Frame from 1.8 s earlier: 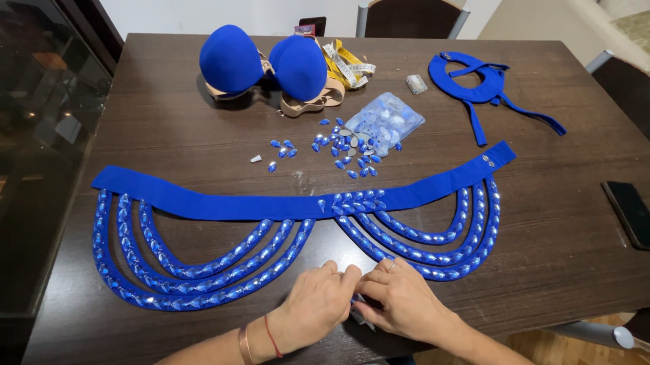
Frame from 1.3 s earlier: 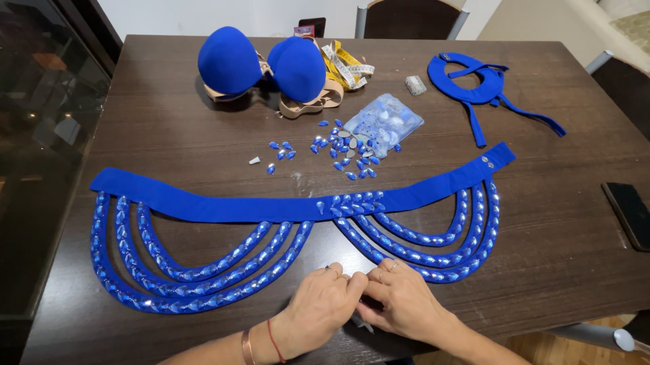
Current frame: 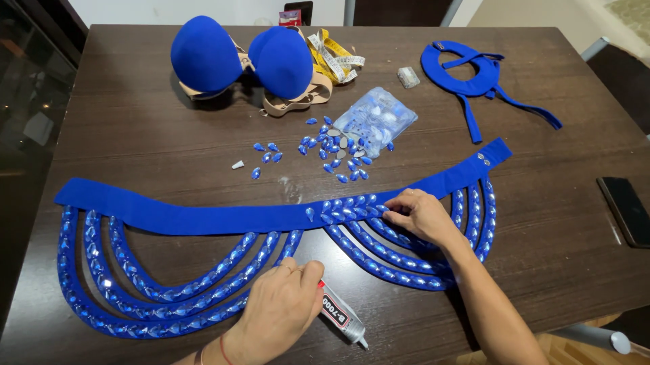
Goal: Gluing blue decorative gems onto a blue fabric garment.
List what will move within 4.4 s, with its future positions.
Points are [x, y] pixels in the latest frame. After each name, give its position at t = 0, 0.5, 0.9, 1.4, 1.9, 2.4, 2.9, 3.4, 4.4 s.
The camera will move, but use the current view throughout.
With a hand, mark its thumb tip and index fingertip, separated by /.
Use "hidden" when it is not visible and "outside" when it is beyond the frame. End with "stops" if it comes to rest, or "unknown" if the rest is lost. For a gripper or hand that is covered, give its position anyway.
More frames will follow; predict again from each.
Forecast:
white B-7000 glue tube: [339, 314] [339, 314] [339, 314] [339, 314] [339, 314] [346, 323] [408, 300] [419, 302] [427, 307]
blue teardrop gem: hidden hidden hidden hidden hidden hidden hidden [365, 285] [347, 279]
left hand: [318, 286]/[311, 281] [320, 285]/[310, 281] [321, 285]/[310, 282] [322, 287]/[311, 282] [313, 273]/[295, 268] [340, 159]/[332, 157] [339, 152]/[342, 148] [362, 288]/[369, 281] [348, 293]/[346, 273]
right hand: [384, 215]/[384, 208] [391, 215]/[388, 201] [385, 211]/[384, 208] [384, 212]/[383, 207] [346, 332]/[356, 279] [358, 336]/[336, 294] [390, 309]/[378, 300] [400, 309]/[394, 294] [394, 281]/[392, 272]

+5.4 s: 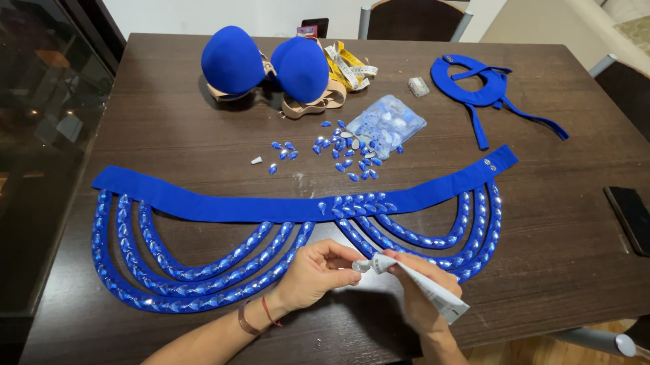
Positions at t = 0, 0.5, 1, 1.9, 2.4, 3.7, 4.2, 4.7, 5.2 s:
white B-7000 glue tube: [422, 285] [427, 288] [434, 289] [331, 299] [329, 307] stops
blue fabric belt with jeweled loops: [307, 210] [307, 210] [307, 210] [307, 210] [307, 210] [307, 210] [307, 210] [299, 215] [262, 219]
blue teardrop gem: [361, 266] [360, 266] [358, 266] [340, 253] hidden [363, 278] [407, 197] [391, 199] [355, 204]
left hand: [359, 280]/[360, 261] [359, 280]/[358, 262] [357, 280]/[355, 261] [339, 262]/[338, 245] [357, 278]/[367, 265] [360, 285]/[356, 274] [319, 231]/[315, 215] [286, 230]/[287, 205] [248, 233]/[248, 209]
right hand: [393, 264]/[392, 261] [399, 267]/[397, 265] [403, 270]/[402, 263] [332, 319]/[342, 259] [374, 285]/[375, 261] [367, 284]/[363, 271] [412, 199]/[407, 192] [396, 201]/[394, 194] [359, 206]/[358, 198]

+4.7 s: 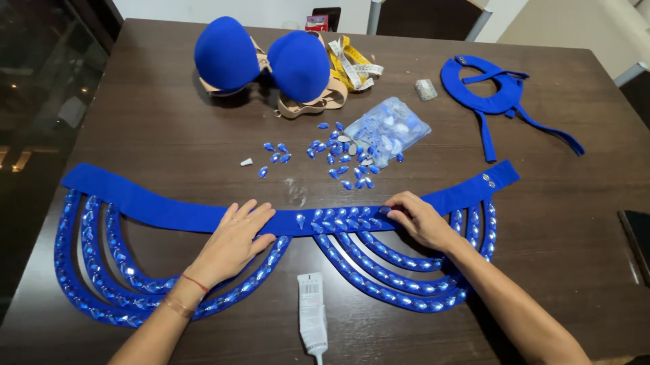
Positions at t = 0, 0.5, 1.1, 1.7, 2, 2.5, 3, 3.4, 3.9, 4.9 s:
white B-7000 glue tube: [313, 315] [313, 315] [313, 315] [313, 315] [313, 315] [313, 315] [313, 315] [313, 315] [313, 315] [403, 269]
blue fabric belt with jeweled loops: [285, 222] [246, 224] stops
blue teardrop gem: [385, 210] [345, 214] [339, 213] [339, 214] [338, 214] [339, 214] stops
left hand: [271, 237]/[274, 211] [231, 238]/[234, 213] [231, 239]/[233, 214] [231, 238]/[234, 214] [231, 239]/[233, 215] [231, 238]/[234, 215] [232, 238]/[234, 215] [232, 238]/[234, 215] [235, 240]/[225, 237] [338, 161]/[333, 159]
right hand: [390, 213]/[388, 205] [350, 217]/[349, 208] [342, 217]/[339, 209] [339, 217]/[335, 209] [341, 214]/[335, 204] [338, 215]/[337, 211] [362, 185]/[356, 182] [346, 216]/[343, 208] [345, 258]/[345, 256] [391, 280]/[387, 262]

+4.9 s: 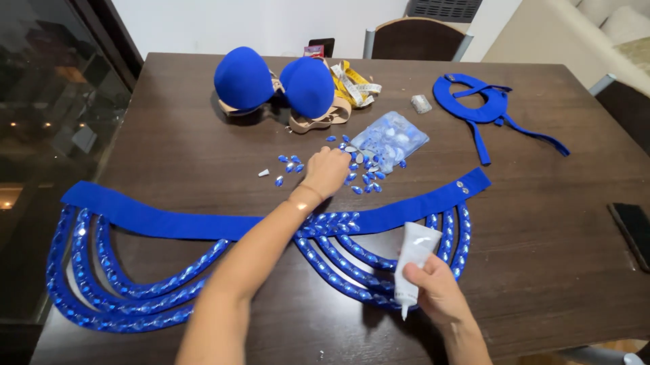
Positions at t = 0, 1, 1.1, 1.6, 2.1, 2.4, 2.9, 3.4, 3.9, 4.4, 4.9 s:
white B-7000 glue tube: [414, 264] [437, 261] [435, 260] [434, 261] [451, 262] [402, 286] [393, 289] [426, 273] [418, 285] stops
blue teardrop gem: hidden hidden hidden hidden hidden [358, 276] [344, 275] [355, 250] [362, 258] stops
left hand: [347, 168]/[343, 166] [346, 154]/[353, 158] [348, 152]/[354, 155] [353, 150]/[358, 154] [387, 226]/[384, 224] [356, 284]/[355, 279] [351, 282]/[348, 266] [357, 260]/[361, 244] [361, 267]/[367, 252] stops
right hand: [405, 268]/[400, 254] [421, 264]/[422, 252] [420, 265]/[422, 250] [418, 266]/[420, 254] [445, 258]/[438, 252] [392, 288]/[382, 289] [379, 291]/[369, 293] [399, 266]/[404, 251] [393, 267]/[397, 260] stops

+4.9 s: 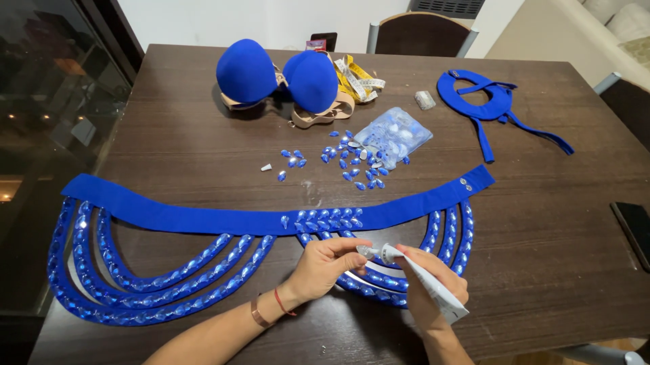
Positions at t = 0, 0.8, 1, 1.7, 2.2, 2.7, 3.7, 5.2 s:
white B-7000 glue tube: [427, 281] [437, 286] [406, 277] [328, 307] stops
blue teardrop gem: [365, 250] [362, 248] [343, 236] [339, 241] [357, 261] [368, 268] [375, 301] [368, 219]
left hand: [365, 258]/[370, 244] [362, 257]/[367, 240] [346, 246]/[348, 230] [339, 247]/[341, 235] [357, 268]/[357, 257] [369, 274]/[371, 260] [369, 288]/[379, 287] [337, 232]/[338, 220]
right hand: [398, 261]/[402, 257] [406, 262]/[409, 260] [381, 287]/[404, 252] [340, 301]/[347, 260] [366, 266]/[371, 250] [373, 278]/[369, 245] [383, 297]/[354, 267] [372, 227]/[377, 219]

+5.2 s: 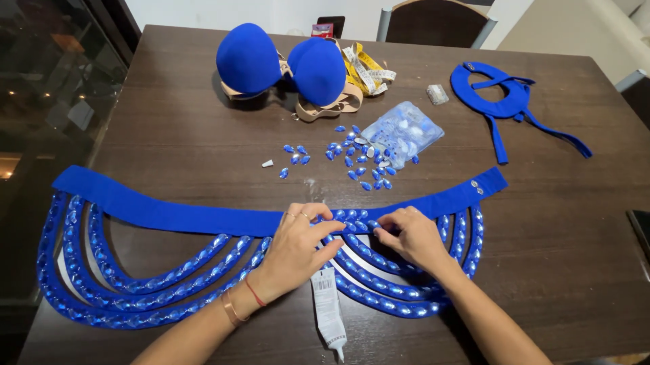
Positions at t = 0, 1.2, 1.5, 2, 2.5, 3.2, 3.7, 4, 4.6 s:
white B-7000 glue tube: [327, 309] [327, 309] [327, 309] [327, 309] [327, 309] [327, 309] [327, 309] [327, 309] [326, 293]
blue teardrop gem: hidden hidden hidden hidden hidden hidden [333, 211] [331, 225] [298, 215]
left hand: [341, 239]/[342, 227] [334, 233]/[332, 223] [333, 233]/[333, 223] [333, 232]/[333, 223] [326, 222]/[313, 224] [324, 223]/[309, 224] [338, 219]/[339, 208] [338, 234]/[340, 219] [306, 223]/[304, 211]
right hand: [377, 231]/[383, 223] [383, 223]/[376, 215] [376, 228]/[370, 223] [374, 230]/[368, 224] [397, 216]/[395, 204] [370, 155]/[371, 154] [340, 218]/[338, 218] [341, 237]/[342, 239] [314, 331]/[315, 265]

